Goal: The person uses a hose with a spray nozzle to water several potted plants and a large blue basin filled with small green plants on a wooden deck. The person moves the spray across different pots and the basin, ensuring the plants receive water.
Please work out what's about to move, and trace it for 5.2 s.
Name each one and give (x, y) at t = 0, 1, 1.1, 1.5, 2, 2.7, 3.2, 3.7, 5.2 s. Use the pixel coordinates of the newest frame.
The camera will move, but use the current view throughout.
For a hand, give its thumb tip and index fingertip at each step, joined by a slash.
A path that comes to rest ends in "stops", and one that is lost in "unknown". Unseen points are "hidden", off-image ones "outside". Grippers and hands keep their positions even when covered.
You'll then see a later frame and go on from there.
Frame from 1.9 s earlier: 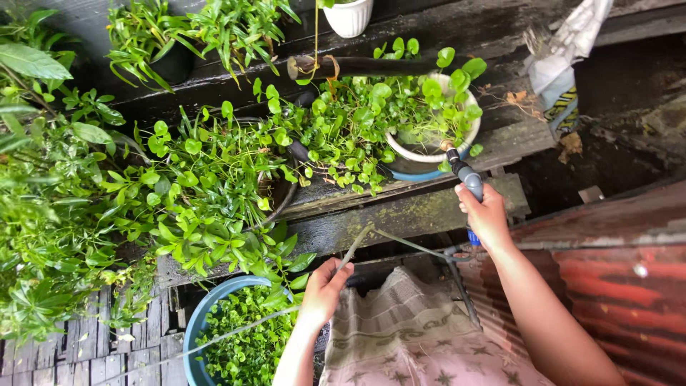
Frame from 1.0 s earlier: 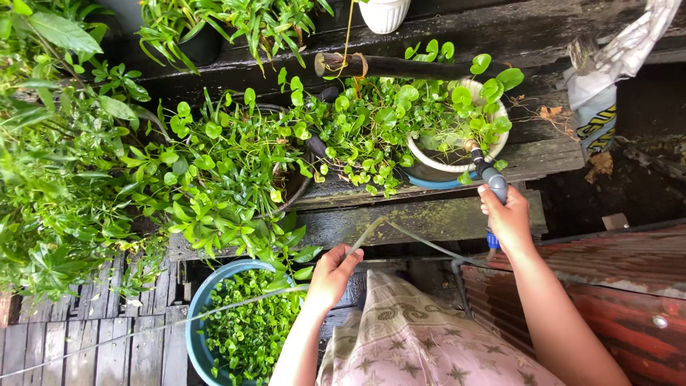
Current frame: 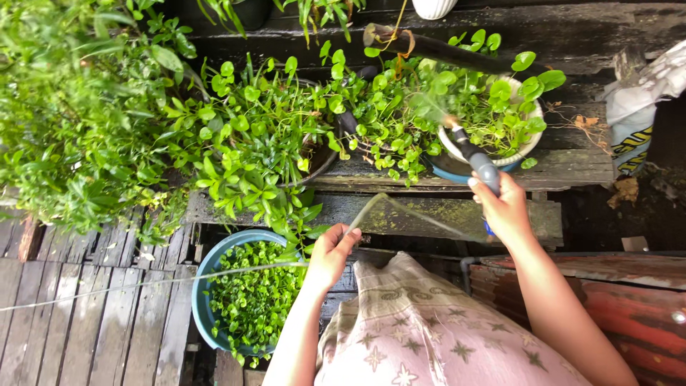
gray spray nozzle with brass tip: (482, 166) (461, 159) (461, 158) (443, 163) (474, 153) (466, 156) (450, 153) (476, 148) (383, 137)
thin translucent garden hose: (352, 227) (332, 231) (333, 231) (334, 229) (335, 229) (337, 229) (339, 228) (339, 228) (319, 235)
left hand: (357, 231)/(357, 242) (337, 234)/(341, 244) (338, 234)/(342, 243) (339, 232)/(341, 243) (340, 233)/(343, 243) (341, 233)/(344, 243) (343, 232)/(346, 243) (345, 232)/(346, 243) (325, 235)/(330, 248)
right hand: (472, 183)/(474, 177) (450, 177)/(455, 165) (450, 175)/(455, 164) (436, 186)/(437, 173) (461, 172)/(466, 161) (456, 175)/(461, 166) (444, 177)/(447, 163) (463, 165)/(468, 156) (385, 160)/(383, 147)

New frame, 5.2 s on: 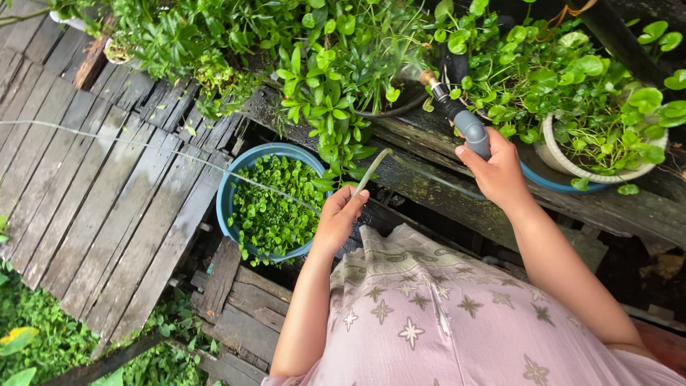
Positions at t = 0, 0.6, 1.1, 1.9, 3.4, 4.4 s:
gray spray nozzle with brass tip: (469, 127) (472, 102) (473, 106) (481, 101) (468, 110) (461, 120)
right hand: (459, 150)/(463, 136) (460, 127)/(463, 113) (460, 131)/(463, 117) (467, 126)/(470, 112) (457, 136)/(460, 122) (452, 144)/(455, 130)

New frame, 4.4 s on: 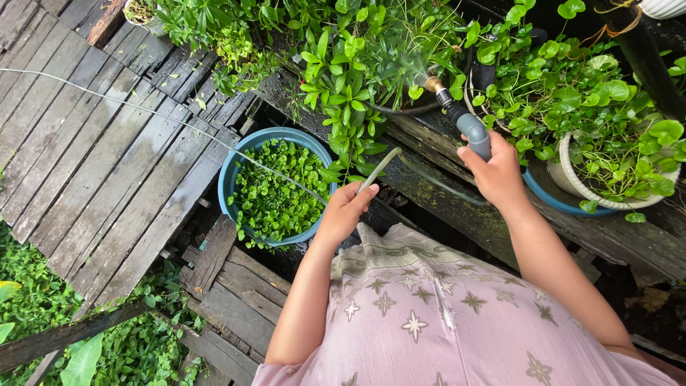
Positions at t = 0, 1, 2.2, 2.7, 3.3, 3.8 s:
gray spray nozzle with brass tip: (472, 129) (489, 121) (500, 109) (513, 103) (484, 116) (489, 117)
right hand: (460, 150)/(464, 137) (476, 144)/(480, 130) (484, 132)/(488, 118) (495, 125)/(501, 112) (471, 142)/(476, 130) (475, 144)/(481, 131)

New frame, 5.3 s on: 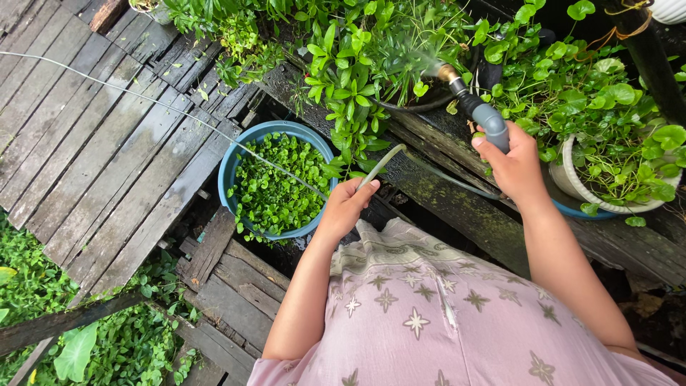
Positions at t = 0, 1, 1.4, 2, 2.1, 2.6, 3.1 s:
gray spray nozzle with brass tip: (489, 119) (481, 130) (496, 132) (555, 154) (591, 163) outside outside
thin translucent garden hose: (367, 180) (365, 178) (365, 177) (368, 177) (371, 177) (390, 179) (385, 177)
left hand: (376, 183)/(366, 202) (372, 181)/(363, 200) (373, 181)/(362, 198) (376, 182)/(359, 198) (378, 182)/(362, 198) (395, 186)/(378, 199) (390, 184)/(377, 198)
right hand: (476, 142)/(479, 129) (469, 151)/(474, 139) (479, 152)/(486, 140) (529, 173)/(538, 162) (558, 178)/(571, 166) (668, 213)/outside (657, 189)/(679, 183)

